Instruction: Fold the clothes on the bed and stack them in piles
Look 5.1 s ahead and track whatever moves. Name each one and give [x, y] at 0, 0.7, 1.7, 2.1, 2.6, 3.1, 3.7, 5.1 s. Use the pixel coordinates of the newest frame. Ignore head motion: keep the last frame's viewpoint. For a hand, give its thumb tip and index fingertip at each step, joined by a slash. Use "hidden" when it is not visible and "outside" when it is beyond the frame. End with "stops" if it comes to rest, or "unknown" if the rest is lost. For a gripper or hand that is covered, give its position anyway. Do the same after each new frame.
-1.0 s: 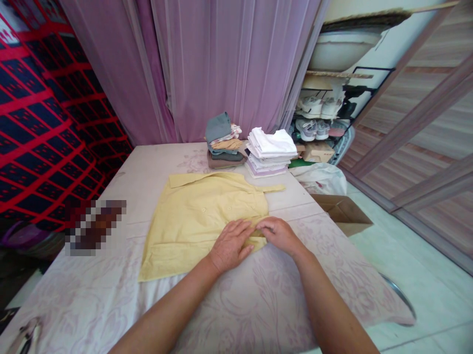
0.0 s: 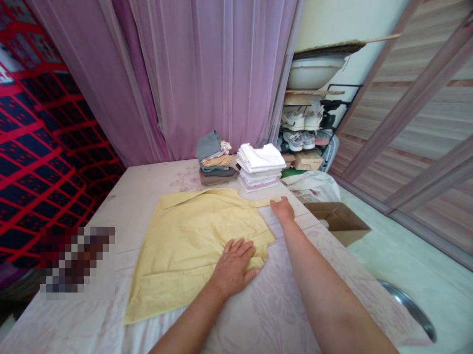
yellow strappy top: [196, 244] [194, 247] [195, 242] [198, 237] [200, 238] [203, 228] [203, 222] [204, 222]
left hand: [259, 272]/[257, 250] [260, 274]/[258, 250] [254, 262]/[255, 244] [228, 271]/[232, 268] [151, 313]/[166, 295] [145, 277]/[145, 284] [157, 240]/[151, 237] [185, 261]/[181, 237]
right hand: [271, 200]/[277, 198] [242, 206]/[241, 206] [249, 223]/[242, 221] [263, 277]/[249, 269] [256, 264]/[250, 264] [253, 239]/[251, 241] [242, 219]/[246, 219] [230, 252]/[223, 233]

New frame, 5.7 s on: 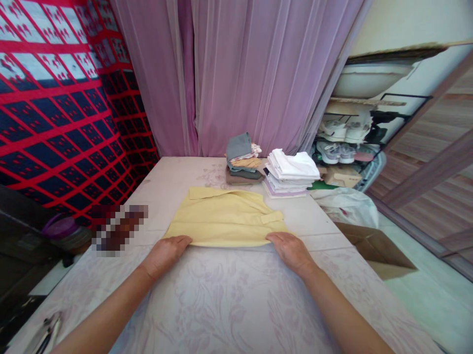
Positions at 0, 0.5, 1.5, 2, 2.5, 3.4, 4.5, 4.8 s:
yellow strappy top: [225, 216] [227, 239] [224, 240] [223, 242] [224, 242] [222, 246] [225, 249] [228, 250]
left hand: [180, 246]/[190, 244] [191, 236]/[193, 234] [193, 205]/[195, 204] [192, 202]/[193, 200] [177, 223]/[181, 222] [172, 231]/[179, 228] [216, 241]/[217, 226] [190, 224]/[190, 216]
right hand: [276, 241]/[266, 240] [282, 242]/[275, 244] [267, 211]/[262, 214] [266, 215]/[263, 212] [274, 222]/[269, 222] [283, 225]/[276, 224] [264, 233]/[267, 222] [276, 230]/[277, 228]

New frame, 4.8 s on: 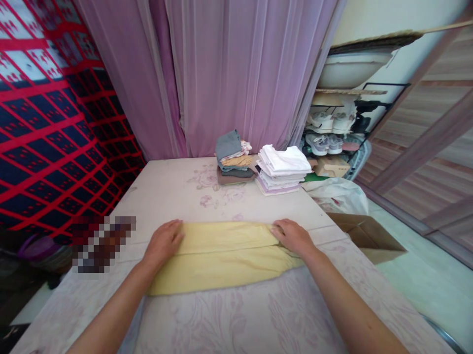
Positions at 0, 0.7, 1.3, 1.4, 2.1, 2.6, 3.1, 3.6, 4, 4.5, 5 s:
yellow strappy top: [224, 255] [228, 254] [225, 238] [221, 228] [220, 223] [218, 220] [214, 221] [210, 221] stops
left hand: [182, 232]/[182, 223] [170, 243]/[162, 240] [174, 212]/[172, 207] [179, 191]/[180, 185] [250, 273]/[257, 244] [247, 257]/[251, 239] [233, 253]/[238, 242] [222, 242]/[215, 233] [227, 248]/[226, 229] [235, 263]/[229, 233] [213, 271]/[220, 242]
right hand: [272, 229]/[272, 227] [275, 237]/[276, 236] [273, 234]/[275, 238] [263, 235]/[263, 238] [271, 239]/[260, 231] [262, 241]/[252, 230] [249, 236]/[248, 239] [237, 226]/[236, 221] [235, 226]/[236, 222] [249, 240]/[234, 232] [244, 239]/[233, 238]

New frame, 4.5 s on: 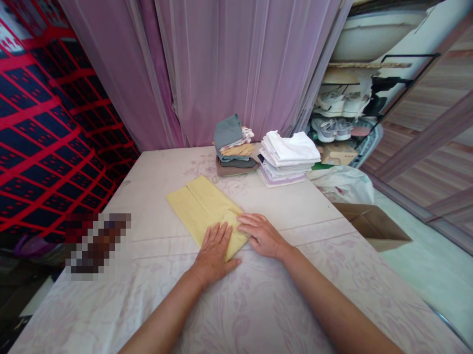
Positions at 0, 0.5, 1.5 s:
yellow strappy top: [207, 213] [209, 216] [213, 225]
left hand: [238, 261]/[230, 228] [214, 270]/[221, 239] [226, 280]/[223, 251]
right hand: [251, 235]/[236, 228] [246, 236]/[235, 235] [252, 241]/[244, 238]

